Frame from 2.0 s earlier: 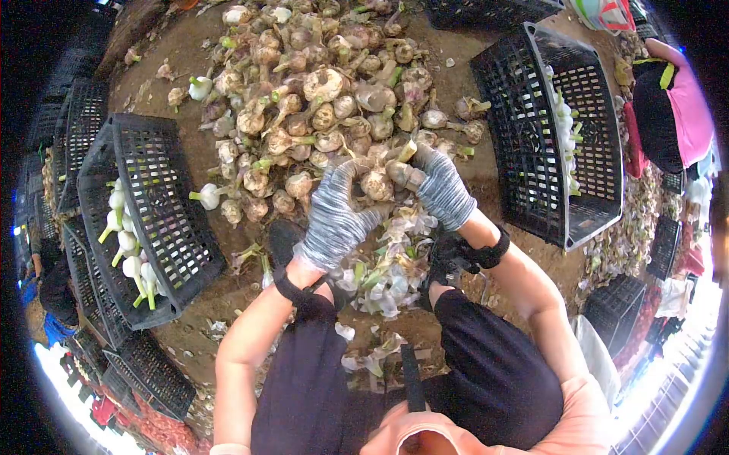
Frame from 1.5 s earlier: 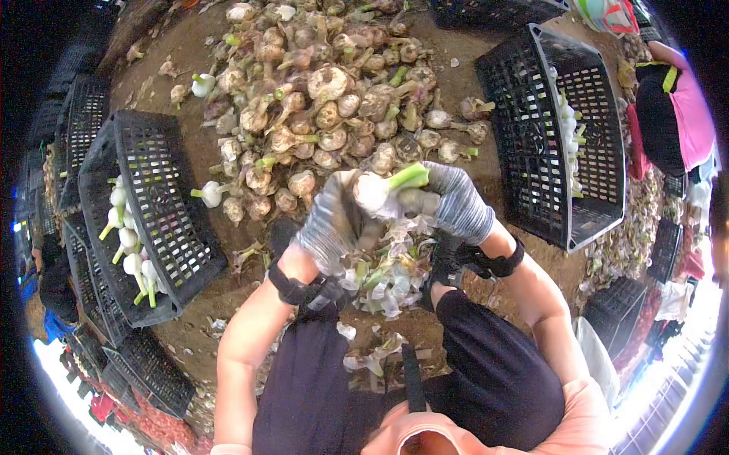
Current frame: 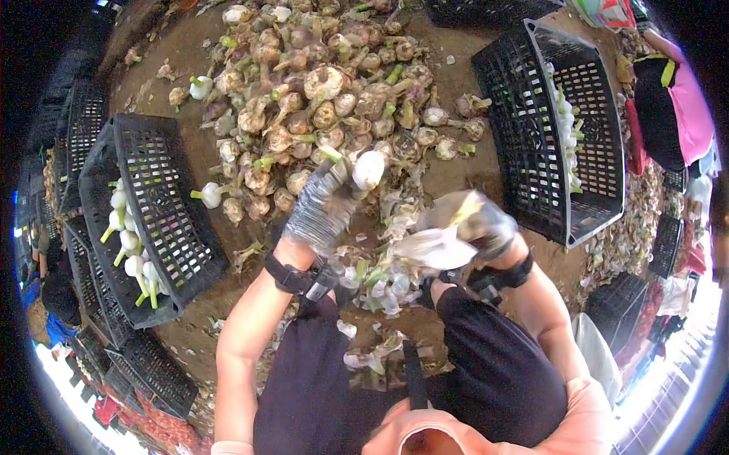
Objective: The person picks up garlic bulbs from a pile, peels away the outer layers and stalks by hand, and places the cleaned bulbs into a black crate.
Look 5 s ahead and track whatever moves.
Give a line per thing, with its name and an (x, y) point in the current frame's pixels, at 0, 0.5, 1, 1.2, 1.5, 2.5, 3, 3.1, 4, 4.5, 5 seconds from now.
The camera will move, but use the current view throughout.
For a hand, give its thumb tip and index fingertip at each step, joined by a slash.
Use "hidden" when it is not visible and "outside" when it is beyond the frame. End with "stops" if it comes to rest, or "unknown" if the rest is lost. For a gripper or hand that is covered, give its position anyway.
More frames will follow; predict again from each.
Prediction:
garlic bulb with green stalk: (367, 169) (387, 182) (388, 182) (386, 182) (387, 172) (390, 175) (370, 174) (373, 173) (618, 153) (582, 144) (582, 144)
garlic bulb with green stalk: (357, 124) (357, 124) (357, 124) (357, 124) (357, 124) (357, 124) (357, 124) (357, 124) (357, 124) (358, 123) (386, 175)
left hand: (339, 169)/(349, 159) (370, 176)/(372, 172) (368, 177)/(372, 175) (367, 176)/(369, 173) (374, 181)/(367, 169) (373, 182)/(366, 172) (346, 184)/(364, 178) (349, 183)/(367, 178) (327, 160)/(318, 136) (358, 137)/(364, 123) (398, 195)/(387, 164)
right hand: (464, 238)/(433, 232) (398, 174)/(399, 175) (402, 172)/(401, 176) (403, 181)/(397, 181) (402, 180)/(402, 169) (412, 174)/(407, 168) (427, 175)/(430, 157) (405, 191)/(419, 168) (585, 179)/(533, 144) (399, 189)/(390, 189) (408, 168)/(401, 165)

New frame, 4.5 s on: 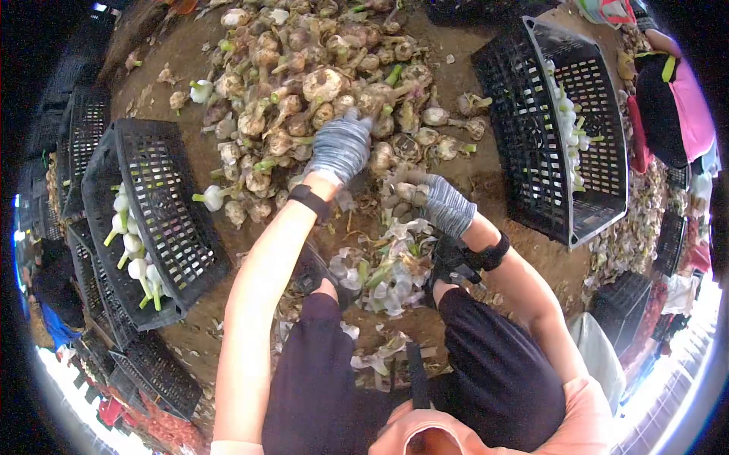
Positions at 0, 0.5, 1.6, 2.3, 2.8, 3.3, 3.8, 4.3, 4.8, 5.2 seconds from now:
garlic bulb with green stalk: (358, 124) (385, 177) (380, 194) (388, 195) (396, 204) (394, 185) (404, 197) (401, 200) (401, 196) (470, 181)
left hand: (357, 138)/(363, 124) (396, 197)/(386, 165) (365, 167)/(374, 175) (369, 179)/(378, 177) (375, 186)/(386, 181) (366, 181)/(376, 174) (396, 182)/(390, 182) (400, 192)/(389, 185) (385, 194)/(379, 181) (403, 226)/(388, 195)
right hand: (398, 190)/(390, 190) (406, 169)/(400, 166) (403, 202)/(401, 190) (412, 211)/(404, 190) (423, 202)/(416, 187) (483, 194)/(465, 194) (409, 185)/(417, 179) (412, 196)/(414, 186) (432, 193)/(435, 178) (481, 183)/(460, 167)

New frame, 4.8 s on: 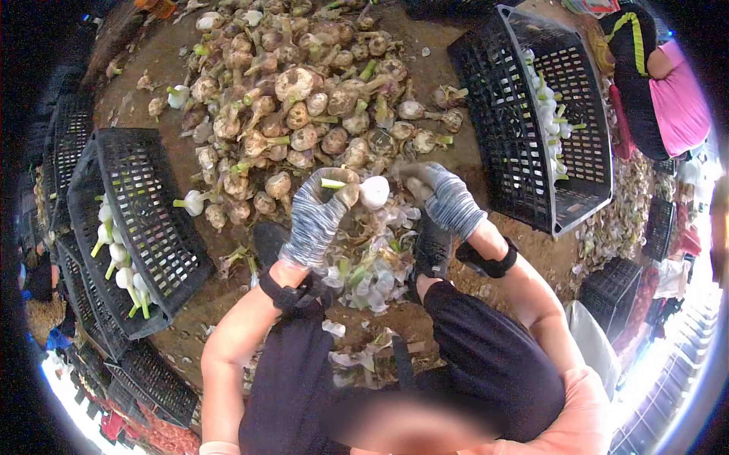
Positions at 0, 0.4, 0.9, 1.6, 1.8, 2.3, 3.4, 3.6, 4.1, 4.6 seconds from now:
garlic bulb with green stalk: (374, 191) (445, 173) (549, 99) stops
garlic bulb with thick stalk: (357, 152) (357, 152) (357, 153) (354, 183) (359, 188) (359, 192) (340, 206) (350, 192) (364, 195) (363, 194)
left hand: (357, 190)/(350, 178) (377, 222)/(362, 191) (348, 164)/(366, 137) (368, 204)/(347, 156) (371, 208)/(351, 160) (348, 195)/(366, 178) (340, 174)/(352, 192) (339, 160)/(331, 154) (354, 193)/(358, 183) (348, 188)/(348, 175)
right hand: (407, 187)/(410, 172) (456, 175)/(434, 159) (386, 195)/(377, 173) (377, 174)/(383, 154) (375, 176)/(377, 159) (389, 195)/(385, 180) (364, 231)/(360, 218) (373, 213)/(374, 197) (401, 168)/(390, 168) (381, 185)/(384, 158)

